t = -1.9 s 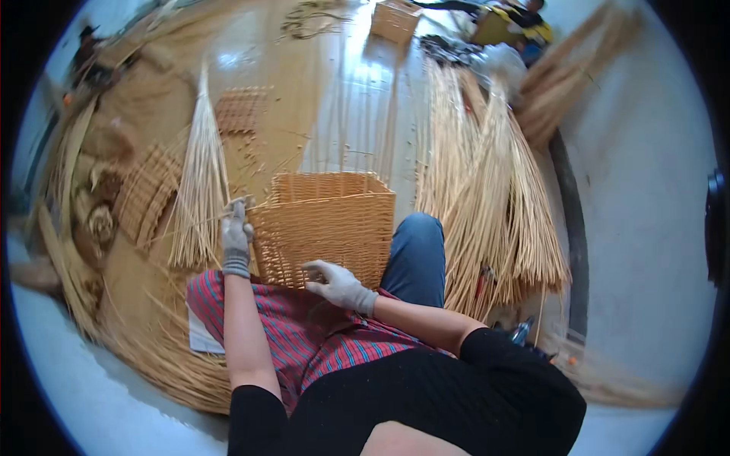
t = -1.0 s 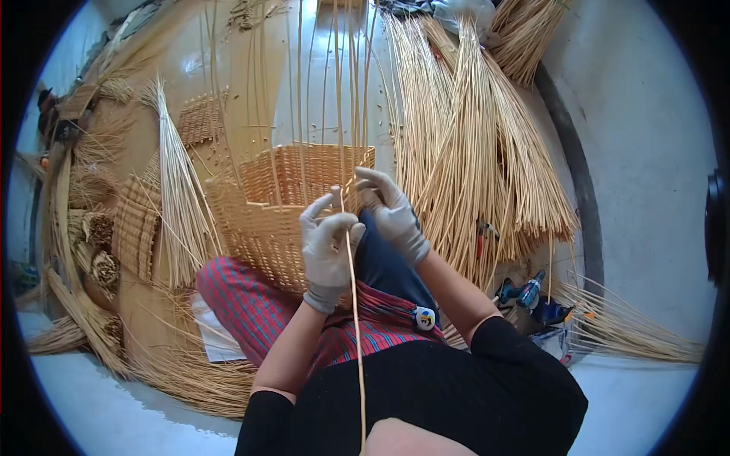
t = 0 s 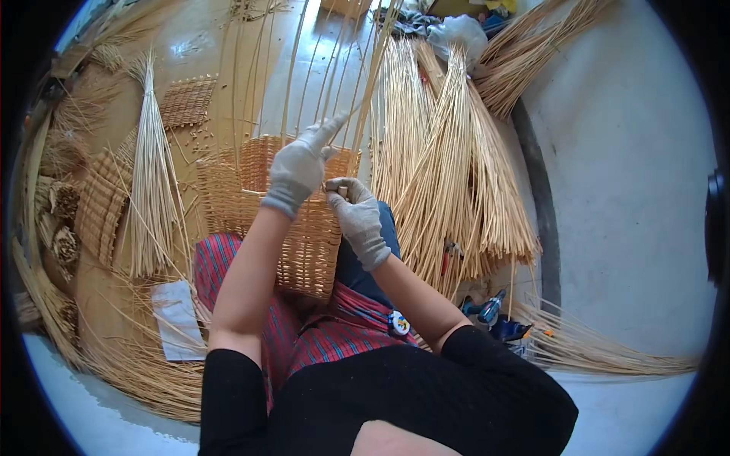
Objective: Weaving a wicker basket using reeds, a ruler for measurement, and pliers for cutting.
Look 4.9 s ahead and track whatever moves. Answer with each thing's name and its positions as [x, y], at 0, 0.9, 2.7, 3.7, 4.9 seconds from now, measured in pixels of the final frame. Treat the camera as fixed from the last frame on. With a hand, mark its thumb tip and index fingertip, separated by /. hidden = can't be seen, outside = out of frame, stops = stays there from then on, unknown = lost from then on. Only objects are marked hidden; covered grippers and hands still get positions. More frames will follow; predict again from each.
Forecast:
unfinished wicker basket with long stakes: [285, 222] [306, 217] [301, 216] [296, 205] [303, 212]
thin weaving reed: [258, 193] [314, 170] [316, 168] [348, 166] [327, 167]
left hand: [323, 144]/[324, 105] [309, 175]/[299, 164] [322, 167]/[317, 156] [339, 177]/[339, 171] [322, 159]/[316, 152]
right hand: [328, 194]/[329, 186] [315, 183]/[323, 168] [317, 180]/[335, 146] [339, 162]/[339, 159] [325, 170]/[351, 134]

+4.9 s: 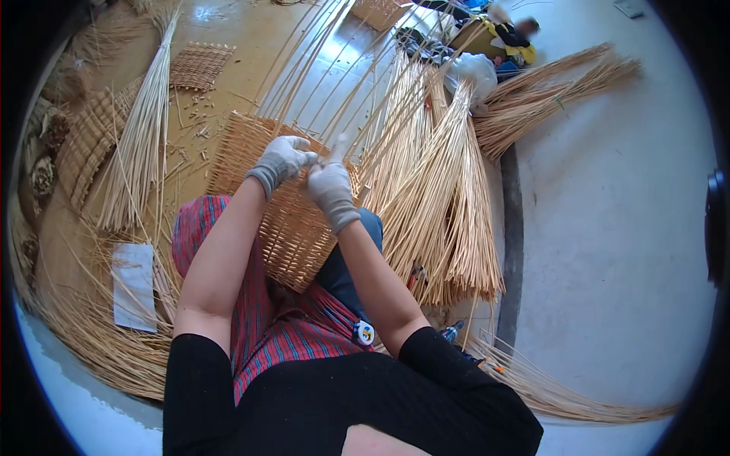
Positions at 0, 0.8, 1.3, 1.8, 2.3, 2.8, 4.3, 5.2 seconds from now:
unfinished wicker basket with long stakes: [283, 203] [278, 198] [277, 199] [277, 197] [269, 205] [232, 201] [277, 203] [284, 203]
thin weaving reed: [317, 163] [349, 197] [343, 194] hidden hidden hidden hidden hidden
left hand: [314, 155]/[309, 147] [331, 189]/[335, 185] [332, 192]/[336, 187] [342, 208]/[341, 191] [268, 193]/[262, 162] [167, 207]/[153, 180] [210, 353]/[207, 351] [166, 319]/[164, 312]
right hand: [315, 166]/[348, 137] [360, 198]/[368, 200] [352, 206]/[351, 196] [361, 234]/[374, 218] [345, 200]/[367, 182] [304, 203]/[300, 183] [336, 229]/[358, 193] [348, 228]/[364, 195]

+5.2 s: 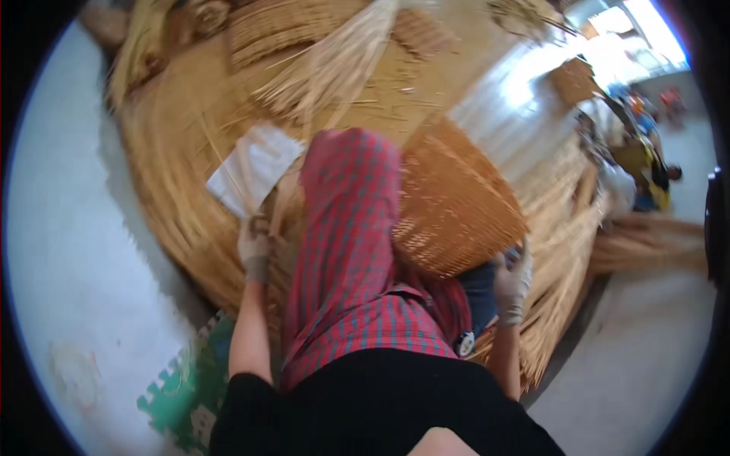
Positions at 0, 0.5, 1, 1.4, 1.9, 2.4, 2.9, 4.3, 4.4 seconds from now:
unfinished wicker basket with long stakes: [456, 201] [454, 201] [451, 199] [450, 200] [462, 206] [458, 189] [443, 194] [475, 200] [480, 204]
thin weaving reed: [244, 194] [479, 185] [455, 168] [467, 157] [494, 205] [507, 218] [444, 139] [487, 173] [493, 173]
left hand: [263, 223]/[264, 215] [412, 174]/[410, 169] [402, 193]/[433, 145] [387, 168]/[423, 142] [443, 196]/[467, 176] [499, 226]/[498, 203] [436, 145]/[430, 126] [450, 154]/[470, 149] [479, 173]/[486, 166]
right hand: [497, 255]/[523, 237] [504, 201]/[501, 194] [475, 174]/[470, 170] [503, 152]/[518, 138] [527, 213]/[531, 208] [510, 222]/[507, 222] [462, 143]/[454, 142] [497, 185]/[499, 183] [496, 178]/[499, 178]

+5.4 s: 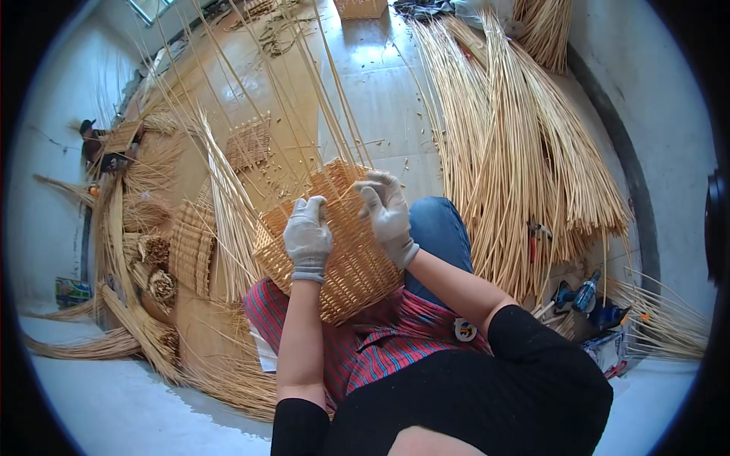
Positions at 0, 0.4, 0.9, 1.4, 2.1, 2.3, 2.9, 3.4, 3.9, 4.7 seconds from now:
unfinished wicker basket with long stakes: [338, 244] [334, 244] [331, 245] [332, 249] [316, 247] [306, 255] [298, 259] [298, 259] [298, 259] [318, 222]
thin weaving reed: [342, 196] [335, 199] [331, 217] hidden hidden hidden hidden hidden hidden hidden
small tape measure: [465, 329] [465, 329] [465, 329] [465, 329] [465, 329] [465, 329] [412, 301] [383, 303] [335, 331] [371, 292]
left hand: [323, 208]/[322, 202] [324, 206]/[322, 203] [319, 215]/[322, 199] [319, 205]/[315, 191] [297, 217]/[286, 191] [288, 224]/[278, 199] [412, 282]/[423, 277] [361, 276]/[356, 280] [286, 305]/[277, 297] [283, 259]/[263, 257]
right hand: [366, 191]/[369, 172] [345, 199]/[347, 187] [344, 231]/[340, 225] [343, 220]/[343, 186] [310, 209]/[306, 176] [341, 262]/[316, 238] [417, 269]/[407, 262] [382, 286]/[377, 276] [351, 317]/[356, 304] [361, 271]/[368, 285]

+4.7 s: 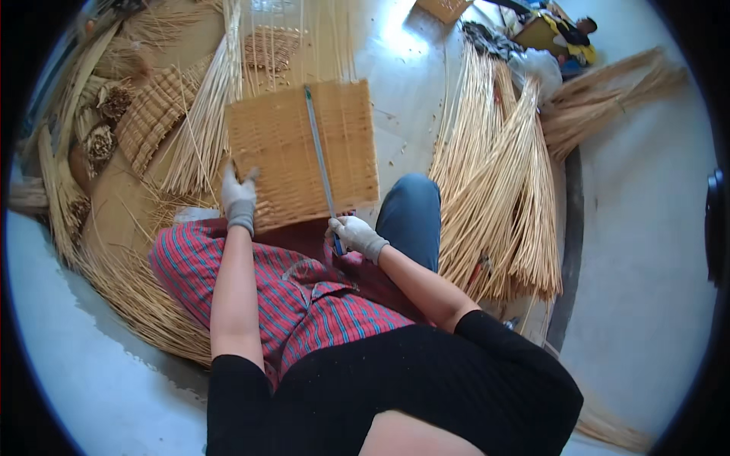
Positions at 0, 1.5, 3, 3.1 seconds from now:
small tape measure: [338, 242] [349, 238] [313, 254] [314, 255]
right hand: [330, 218]/[327, 235] [340, 222]/[338, 236] [306, 234]/[304, 246] [306, 235]/[305, 247]

